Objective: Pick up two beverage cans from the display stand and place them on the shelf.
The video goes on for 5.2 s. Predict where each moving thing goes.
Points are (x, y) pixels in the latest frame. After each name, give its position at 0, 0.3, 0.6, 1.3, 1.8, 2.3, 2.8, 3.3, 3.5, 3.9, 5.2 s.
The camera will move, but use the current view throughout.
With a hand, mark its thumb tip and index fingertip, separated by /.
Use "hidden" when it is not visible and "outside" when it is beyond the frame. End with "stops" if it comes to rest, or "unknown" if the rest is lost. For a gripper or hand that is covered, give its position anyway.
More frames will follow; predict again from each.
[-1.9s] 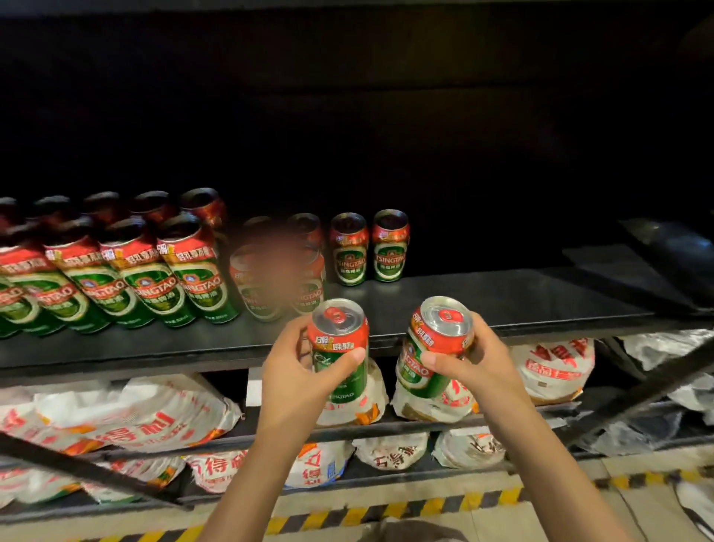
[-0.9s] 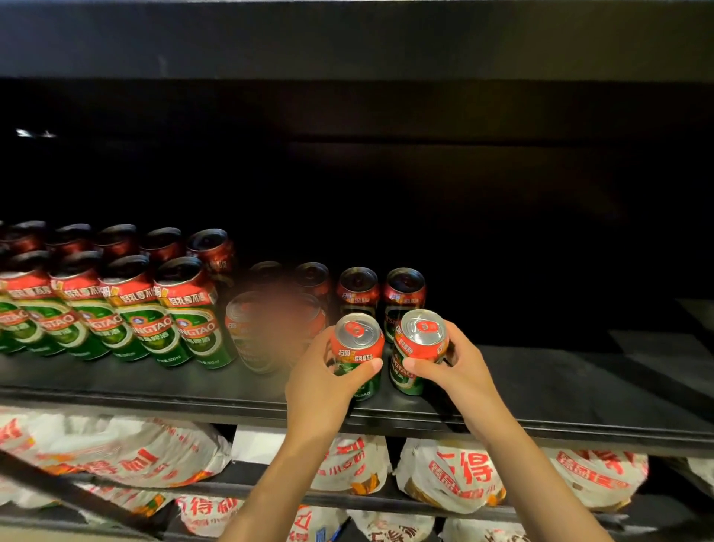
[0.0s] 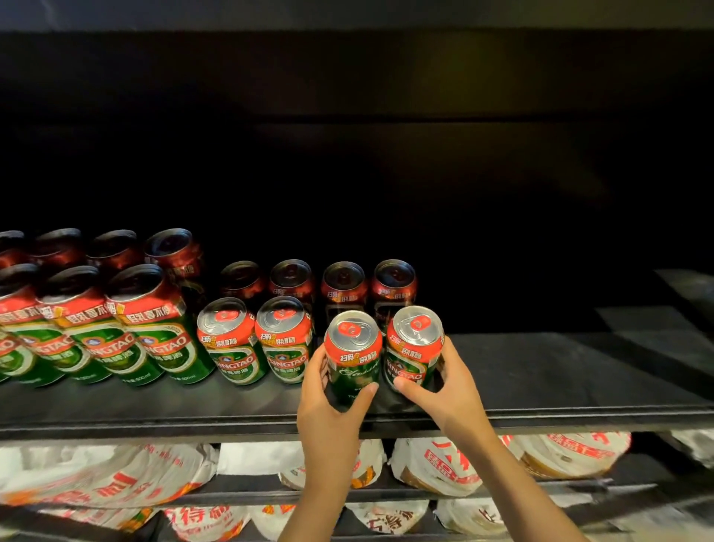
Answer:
green and red Tsingtao beer can: (353, 355) (355, 354) (356, 353) (354, 352) (354, 351) (353, 346) (352, 344) (346, 339) (345, 339) (345, 338) hidden
green and red Tsingtao beer can: (413, 349) (413, 348) (413, 346) (413, 347) (412, 347) (411, 346) (409, 344) (401, 338) (399, 336) (399, 336) hidden
left hand: (375, 387)/(334, 345) (371, 384)/(333, 342) (376, 384)/(335, 349) (371, 384)/(332, 349) (377, 378)/(334, 349) (377, 370)/(333, 346) (370, 379)/(330, 349) (365, 375)/(325, 350) (363, 374)/(323, 351) (363, 371)/(325, 349) outside

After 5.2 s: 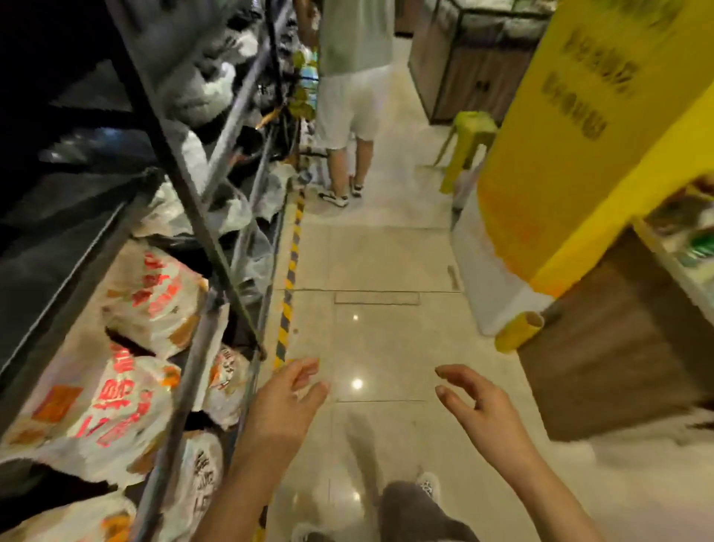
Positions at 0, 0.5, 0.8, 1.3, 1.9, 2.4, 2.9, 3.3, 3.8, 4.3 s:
left hand: (327, 380)/(323, 358) (678, 447)/(678, 430) outside outside outside outside outside outside outside outside
right hand: (433, 388)/(429, 372) outside outside outside outside outside outside outside outside outside

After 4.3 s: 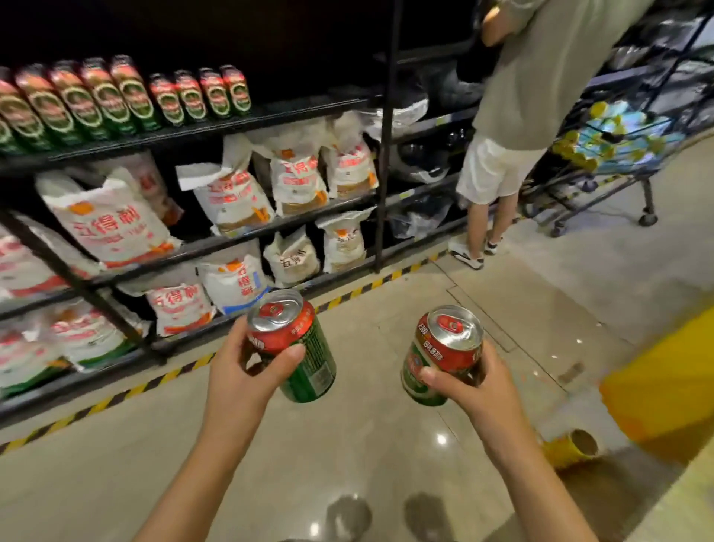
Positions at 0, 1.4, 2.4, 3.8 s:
green and red Tsingtao beer can: (291, 344) (255, 139) (268, 89) (256, 82)
green and red Tsingtao beer can: (442, 354) (328, 124) (302, 76) (280, 79)
left hand: (301, 354)/(281, 305) (263, 121)/(252, 120) (275, 77)/(263, 68) (267, 74)/(259, 76)
right hand: (424, 385)/(439, 328) (319, 129)/(324, 117) (295, 79)/(299, 72) (276, 87)/(280, 74)

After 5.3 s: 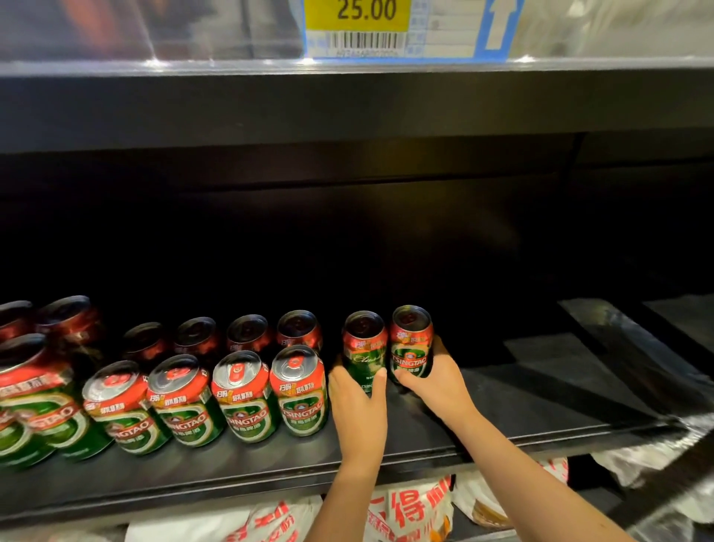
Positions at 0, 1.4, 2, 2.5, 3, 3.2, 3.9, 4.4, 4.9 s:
green and red Tsingtao beer can: (365, 348) (367, 348) (367, 350) (365, 352) (355, 350) (353, 349) (349, 349) stops
left hand: (380, 367)/(360, 372) (383, 368)/(362, 371) (386, 367)/(355, 370) (382, 375)/(355, 370) (369, 372)/(334, 367) (368, 372)/(341, 370) (368, 374)/(335, 373) (366, 373)/(337, 376) (371, 403)/(349, 380)

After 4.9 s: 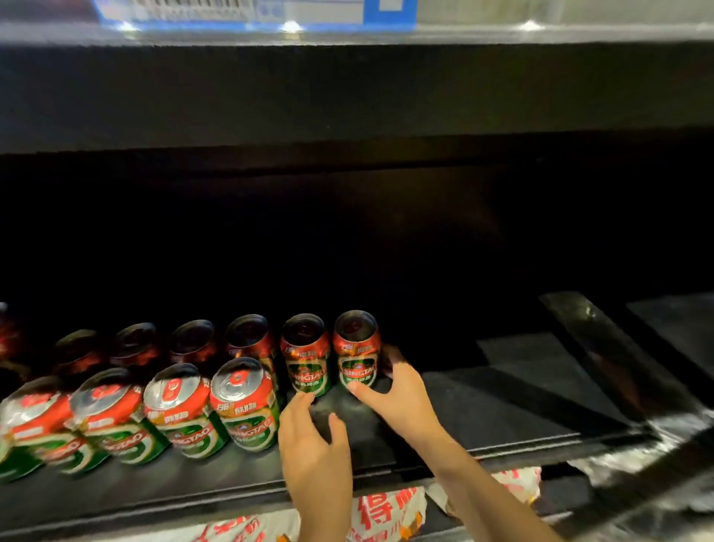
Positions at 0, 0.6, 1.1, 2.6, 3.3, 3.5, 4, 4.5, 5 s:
left hand: (330, 415)/(308, 389) (406, 526)/(409, 499) unknown
right hand: (347, 385)/(364, 354) outside/(533, 533) unknown

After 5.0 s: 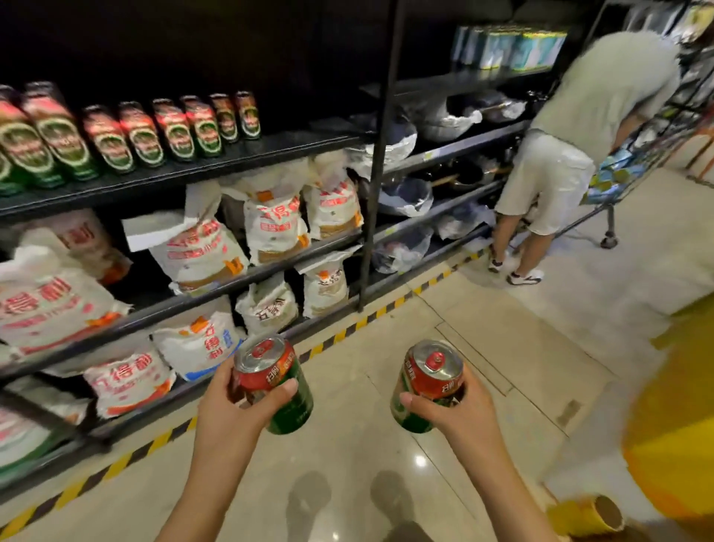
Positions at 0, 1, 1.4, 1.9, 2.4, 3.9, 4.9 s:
green and red Tsingtao beer can: (273, 382) (236, 206) (221, 165) (235, 130) (238, 127) (237, 139) (237, 137)
green and red Tsingtao beer can: (427, 384) (312, 171) (285, 143) (273, 107) (263, 109) (260, 116) (259, 116)
left hand: (297, 383)/(261, 345) (251, 192)/(227, 181) (235, 154)/(217, 142) (249, 119)/(227, 109) (253, 119)/(231, 107) (247, 143)/(225, 128) (251, 137)/(226, 128)
right hand: (396, 400)/(429, 355) (302, 197)/(311, 176) (276, 166)/(287, 150) (265, 128)/(271, 114) (256, 129)/(258, 115) (261, 140)/(265, 120) (261, 143)/(262, 123)

